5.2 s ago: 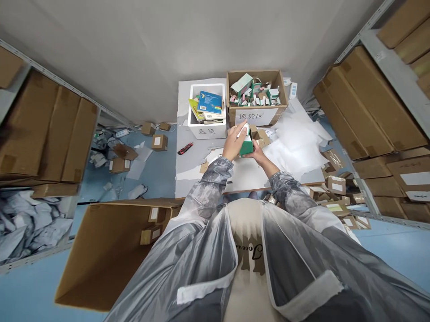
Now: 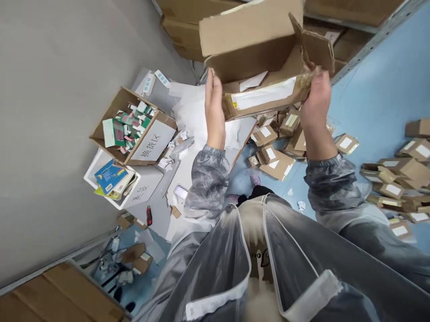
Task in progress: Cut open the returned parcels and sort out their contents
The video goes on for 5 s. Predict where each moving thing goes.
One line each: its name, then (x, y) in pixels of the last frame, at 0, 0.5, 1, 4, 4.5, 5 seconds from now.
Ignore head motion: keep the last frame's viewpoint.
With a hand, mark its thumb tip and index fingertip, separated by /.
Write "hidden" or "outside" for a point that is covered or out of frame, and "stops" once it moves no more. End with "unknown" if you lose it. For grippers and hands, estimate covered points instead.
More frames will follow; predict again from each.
open empty cardboard box: (263, 64) (269, 125) hidden hidden hidden hidden
small taped cardboard parcel: hidden hidden (185, 304) (178, 290) (196, 215) (214, 171)
left hand: (210, 82)/(213, 68) (236, 121)/(238, 117) (205, 203)/(208, 197) (180, 321)/(180, 312) (185, 235)/(188, 227) (205, 190)/(203, 187)
right hand: (319, 64)/(297, 61) (277, 119)/(271, 119) unknown

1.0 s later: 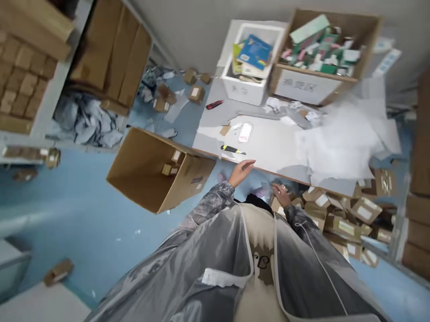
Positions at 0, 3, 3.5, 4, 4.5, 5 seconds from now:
small taped cardboard parcel: (169, 170) (160, 150) (231, 152) (272, 156) stops
black and yellow utility knife: (232, 149) (232, 149) (232, 149) (232, 149) (234, 149) (275, 147)
left hand: (256, 164)/(257, 163) (141, 160)/(145, 156) (213, 148)/(216, 145) (252, 153)/(253, 149) (229, 154)/(228, 151) (270, 153)/(268, 145)

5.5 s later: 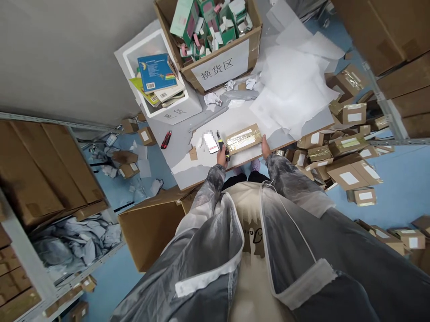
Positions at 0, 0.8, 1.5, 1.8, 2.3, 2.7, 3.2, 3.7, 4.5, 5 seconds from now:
black and yellow utility knife: (221, 144) (214, 137) (239, 132) (231, 136) (218, 147) (209, 154) (222, 152) (224, 147) (227, 139) (227, 136)
left hand: (223, 141)/(225, 147) (218, 136)/(221, 141) (240, 135)/(239, 131) (230, 142)/(230, 134) (219, 150)/(219, 145) (209, 157)/(210, 156) (226, 151)/(227, 152) unknown

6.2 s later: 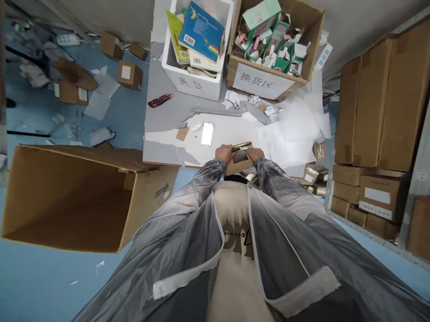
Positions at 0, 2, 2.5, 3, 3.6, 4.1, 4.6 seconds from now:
small taped cardboard parcel: (240, 158) (232, 160) (231, 160) stops
black and yellow utility knife: (239, 147) (246, 153) (249, 145) (248, 141) (233, 134) stops
left hand: (234, 152)/(232, 150) (242, 154)/(240, 151) (252, 148)/(244, 148) (250, 147)/(243, 147) (224, 132)/(220, 126) (220, 156)/(213, 145) (219, 151)/(215, 144)
right hand: (246, 150)/(249, 152) (239, 160)/(238, 153) (240, 160)/(244, 148) (242, 157)/(242, 149) (238, 155)/(237, 146) (237, 148)/(238, 153) (239, 145)/(240, 151)

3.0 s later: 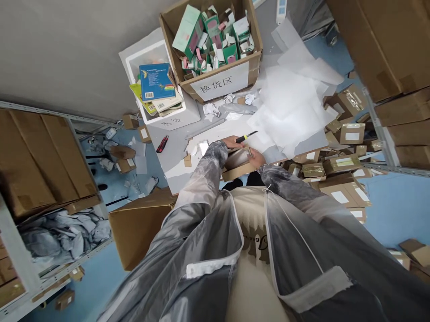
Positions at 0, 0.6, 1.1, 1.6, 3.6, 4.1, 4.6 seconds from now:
small taped cardboard parcel: (238, 162) (237, 163) (237, 162) (236, 160) (237, 156) (239, 158) (236, 153)
black and yellow utility knife: (243, 138) (230, 137) stops
left hand: (248, 143)/(243, 145) (219, 141)/(215, 138) (226, 164)/(217, 157) (223, 160)/(218, 155) (233, 163)/(217, 148) (234, 160)/(216, 148) (231, 160)/(212, 148)
right hand: (248, 155)/(245, 147) (243, 155)/(238, 146) (239, 149)/(243, 153) (238, 145)/(243, 150) unknown

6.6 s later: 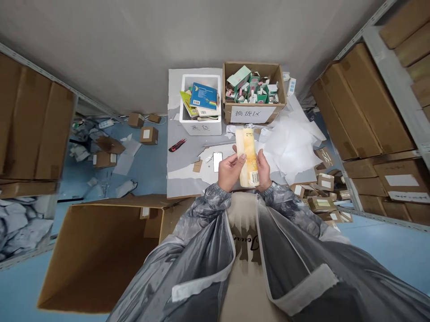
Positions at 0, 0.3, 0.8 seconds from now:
flat yellow product packet: (247, 157) (241, 151) (228, 154)
left hand: (248, 155)/(249, 155) (250, 164)/(249, 146) (242, 167)/(233, 151)
right hand: (257, 146)/(235, 146) (241, 157)/(239, 140) (231, 156)/(228, 146)

